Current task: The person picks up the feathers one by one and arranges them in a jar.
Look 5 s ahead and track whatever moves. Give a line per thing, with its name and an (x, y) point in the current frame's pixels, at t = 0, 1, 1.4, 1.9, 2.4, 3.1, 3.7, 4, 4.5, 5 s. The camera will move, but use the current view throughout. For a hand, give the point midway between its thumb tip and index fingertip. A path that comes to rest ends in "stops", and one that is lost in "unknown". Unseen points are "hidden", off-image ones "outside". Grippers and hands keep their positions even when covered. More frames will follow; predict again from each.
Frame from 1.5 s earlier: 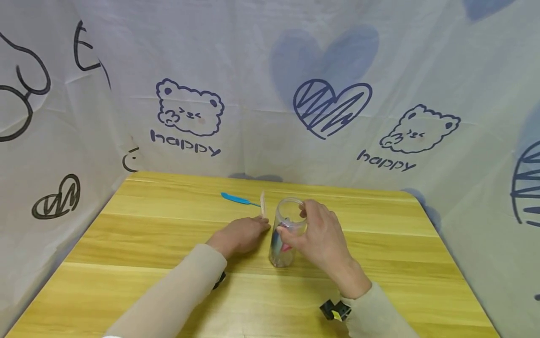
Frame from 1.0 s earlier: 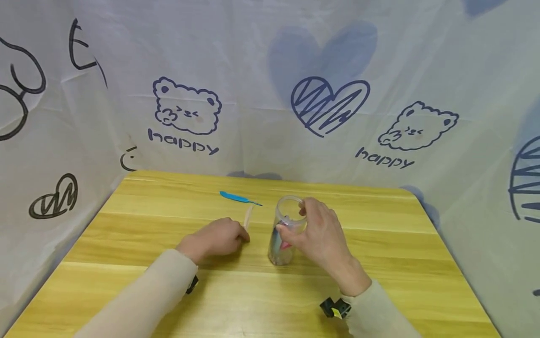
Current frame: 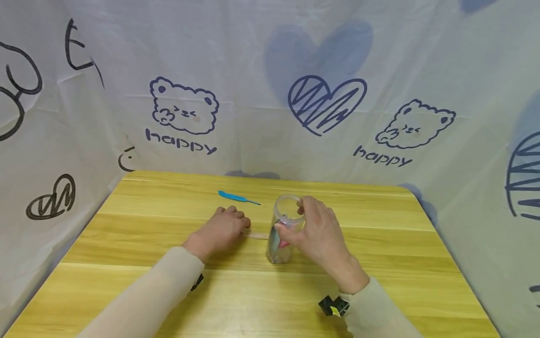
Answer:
pale peach feather: (253, 236) (256, 227) (254, 217) (252, 204) (271, 185) (314, 177) (299, 197) (295, 200) (291, 206) hidden
left hand: (245, 228) (244, 229) (239, 229) (243, 208) (260, 188) (301, 186) (285, 201) (283, 204) stops

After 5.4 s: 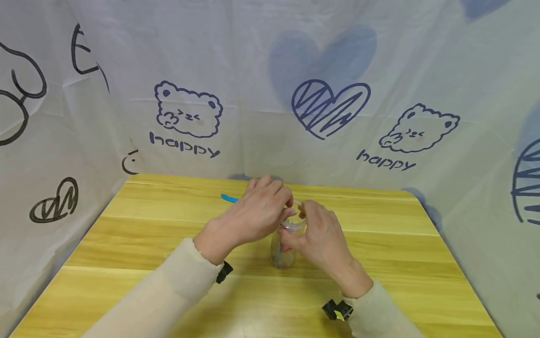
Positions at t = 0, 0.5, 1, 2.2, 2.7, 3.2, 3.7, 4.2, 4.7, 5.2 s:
blue feather: (232, 199) (232, 199) (232, 199) (232, 199) (238, 198) (239, 201) (240, 208) (231, 215) (226, 218) (225, 221)
left hand: (287, 208) (286, 207) (285, 204) (245, 204) (259, 211) (261, 216) (256, 225) (242, 234) (227, 219) (229, 213)

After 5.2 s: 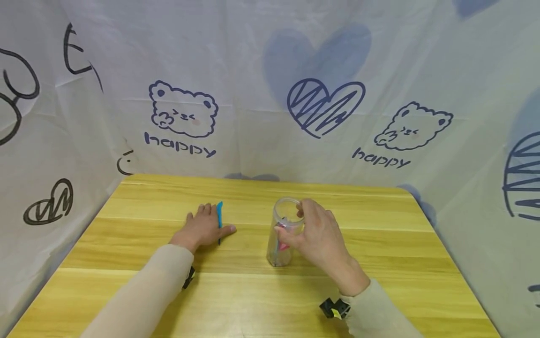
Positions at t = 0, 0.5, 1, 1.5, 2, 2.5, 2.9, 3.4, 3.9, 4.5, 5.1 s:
blue feather: (220, 221) (241, 224) (244, 233) (237, 227) (240, 227) (243, 230) (248, 220) (250, 201) (252, 194) (267, 184) (282, 178)
left hand: (226, 212) (247, 222) (239, 229) (222, 228) (232, 224) (234, 225) (236, 219) (241, 206) (241, 201) (254, 193) (268, 190)

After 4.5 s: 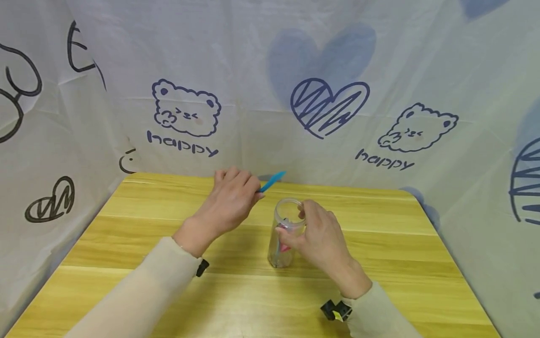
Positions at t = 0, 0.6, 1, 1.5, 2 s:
blue feather: (269, 184) (284, 178) (294, 177) (307, 183) (316, 186)
left hand: (256, 193) (270, 190) (279, 190) (289, 194) (297, 198)

